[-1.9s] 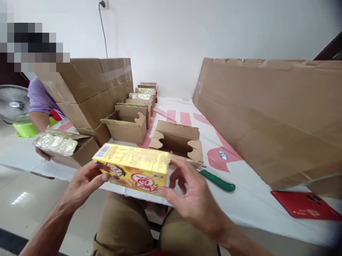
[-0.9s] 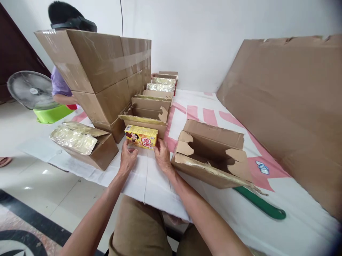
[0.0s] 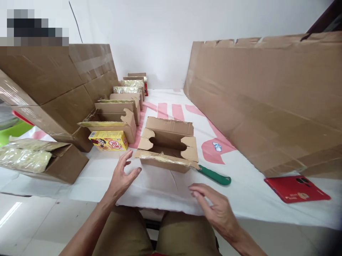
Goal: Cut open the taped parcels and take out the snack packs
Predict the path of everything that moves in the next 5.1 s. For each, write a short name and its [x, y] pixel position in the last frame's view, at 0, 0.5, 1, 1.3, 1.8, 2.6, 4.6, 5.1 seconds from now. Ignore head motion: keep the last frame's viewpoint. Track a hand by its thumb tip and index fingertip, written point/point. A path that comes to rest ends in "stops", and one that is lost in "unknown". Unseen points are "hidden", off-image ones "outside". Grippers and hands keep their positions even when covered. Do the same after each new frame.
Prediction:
small cardboard box with torn corrugated flaps: [167, 147] [169, 148] [107, 177] [111, 172] [111, 176] [101, 155] [114, 132] [109, 134]
left hand: [138, 166]/[132, 151] [148, 154]/[140, 144] [76, 185]/[63, 180] [76, 184]/[68, 178] [76, 190]/[78, 184] [106, 175]/[87, 173] [119, 163]/[116, 149] outside
right hand: [196, 190]/[189, 190] [186, 166]/[194, 145] [140, 200]/[146, 167] [132, 155]/[139, 136] [133, 196]/[131, 167] [119, 166]/[114, 148] [131, 145]/[135, 136] [89, 173]/[85, 157]

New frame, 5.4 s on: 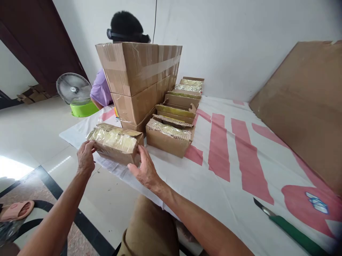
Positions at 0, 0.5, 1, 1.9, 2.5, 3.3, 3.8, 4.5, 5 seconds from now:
small cardboard parcel with yellowish tape: [115, 144] [201, 193] [237, 209] [255, 215] [247, 212] [243, 211] [247, 212] [247, 214] [250, 217]
green utility knife: [293, 230] [293, 230] [293, 230] outside [262, 205] [262, 209] [321, 237] outside outside
left hand: [95, 142]/[96, 143] [173, 193]/[159, 180] [202, 207]/[186, 192] [207, 191]/[213, 171] [205, 192]/[210, 170] [206, 193]/[208, 171] [207, 194]/[208, 172] [207, 194]/[209, 171] [205, 189]/[204, 185]
right hand: [127, 165]/[135, 143] [246, 236]/[244, 208] outside/[316, 242] outside [276, 216]/[270, 210] [305, 230]/[292, 225] unknown

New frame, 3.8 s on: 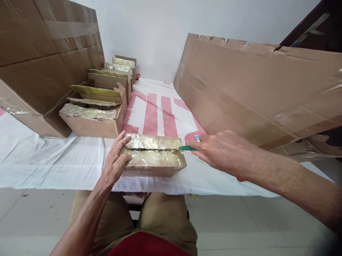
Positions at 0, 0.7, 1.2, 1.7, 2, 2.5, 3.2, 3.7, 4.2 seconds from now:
small cardboard parcel with yellowish tape: [153, 155] [154, 156] [156, 157] [158, 157] [161, 157] [157, 163] [156, 157] [156, 160] [157, 161]
green utility knife: [183, 151] [215, 153] [210, 163] [194, 161] [202, 168] stops
left hand: [128, 155]/[131, 138] [128, 155]/[130, 137] [124, 152]/[123, 148] [135, 158]/[135, 146] [132, 159]/[132, 152] [134, 189]/[139, 174] [138, 154]/[135, 157] [123, 158]/[120, 150] [122, 160]/[119, 150]

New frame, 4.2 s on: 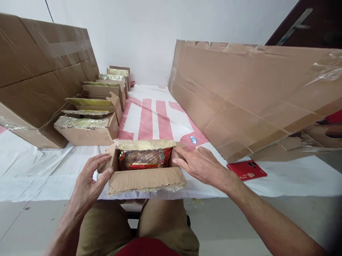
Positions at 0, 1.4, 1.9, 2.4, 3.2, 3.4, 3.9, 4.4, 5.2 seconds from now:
small cardboard parcel with yellowish tape: [145, 166] [145, 165] [147, 157] [149, 151] [154, 145] [155, 144] [158, 140] stops
red and clear rice cracker pack: [144, 159] [137, 159] [136, 152] [141, 130] [121, 160] [117, 159] hidden [13, 159] [84, 140]
left hand: [111, 166]/[110, 157] [131, 183]/[126, 168] unknown
right hand: [177, 156]/[178, 157] [165, 155]/[153, 148] [153, 149]/[150, 150] [164, 123]/[156, 124] [153, 126]/[138, 131] [151, 139]/[149, 100] [194, 155]/[189, 121] [62, 207]/[76, 160] [102, 153]/[105, 147]

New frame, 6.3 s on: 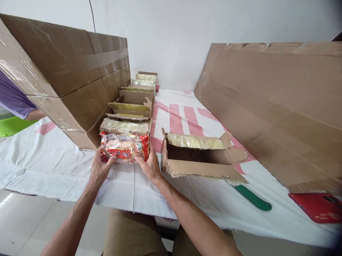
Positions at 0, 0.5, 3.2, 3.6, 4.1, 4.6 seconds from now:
small cardboard parcel with yellowish tape: [200, 157] [200, 157] [190, 149] [190, 149] [193, 151] [191, 152]
red and clear rice cracker pack: [125, 147] [125, 149] [118, 148] stops
left hand: [117, 154]/[108, 145] [110, 158]/[96, 147] [179, 156]/[172, 146] [178, 153]/[175, 148] [177, 159]/[165, 139] [186, 166]/[172, 150]

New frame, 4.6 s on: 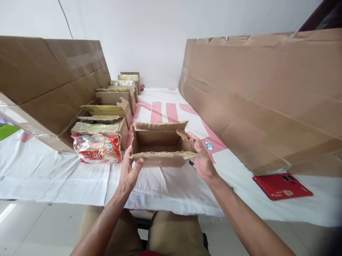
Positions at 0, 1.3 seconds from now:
small cardboard parcel with yellowish tape: [160, 145] [45, 184]
left hand: [143, 157]/[138, 144] [30, 198]/[25, 192]
right hand: [195, 139]/[185, 131] [82, 203]/[87, 173]

